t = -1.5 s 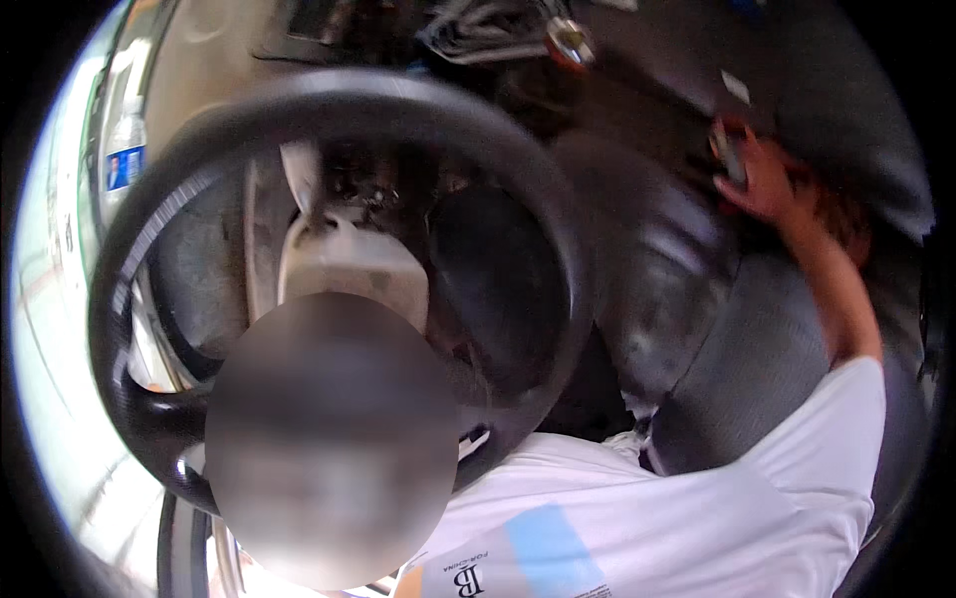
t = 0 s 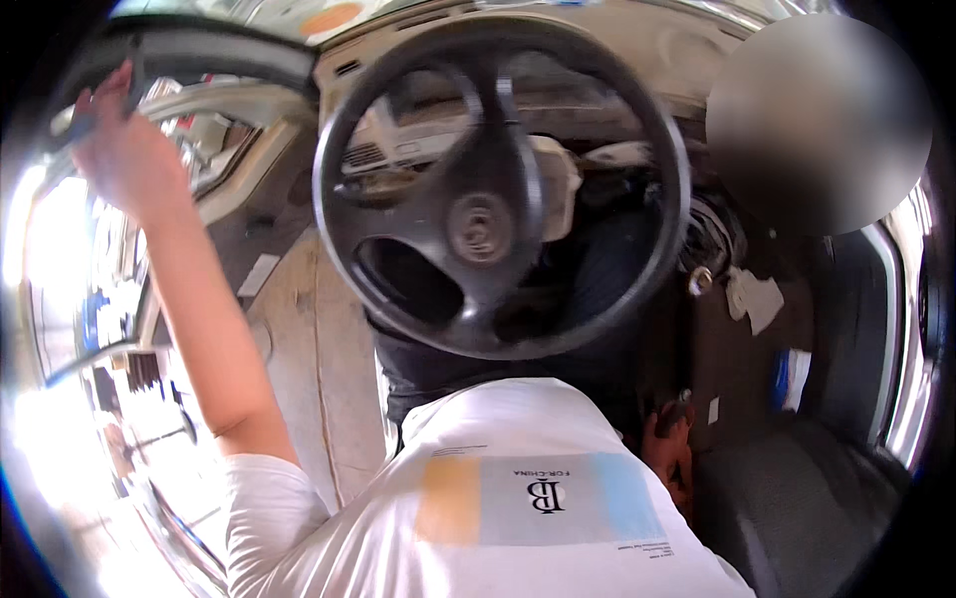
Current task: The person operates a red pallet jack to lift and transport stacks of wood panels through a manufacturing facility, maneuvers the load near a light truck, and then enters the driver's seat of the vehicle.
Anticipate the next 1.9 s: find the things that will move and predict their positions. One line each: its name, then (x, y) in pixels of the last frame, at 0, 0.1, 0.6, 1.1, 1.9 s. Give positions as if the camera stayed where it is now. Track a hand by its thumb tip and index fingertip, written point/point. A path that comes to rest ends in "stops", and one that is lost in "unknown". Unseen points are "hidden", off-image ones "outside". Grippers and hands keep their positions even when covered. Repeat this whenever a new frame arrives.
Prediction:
left hand: (139, 94)/(138, 83) (195, 125)/(185, 105) (395, 491)/(387, 491) (389, 474)/(388, 476) (395, 433)/(394, 429)
right hand: (659, 419)/(677, 409) (664, 422)/(680, 413) (621, 445)/(616, 435) (595, 419)/(589, 414) (603, 477)/(604, 473)

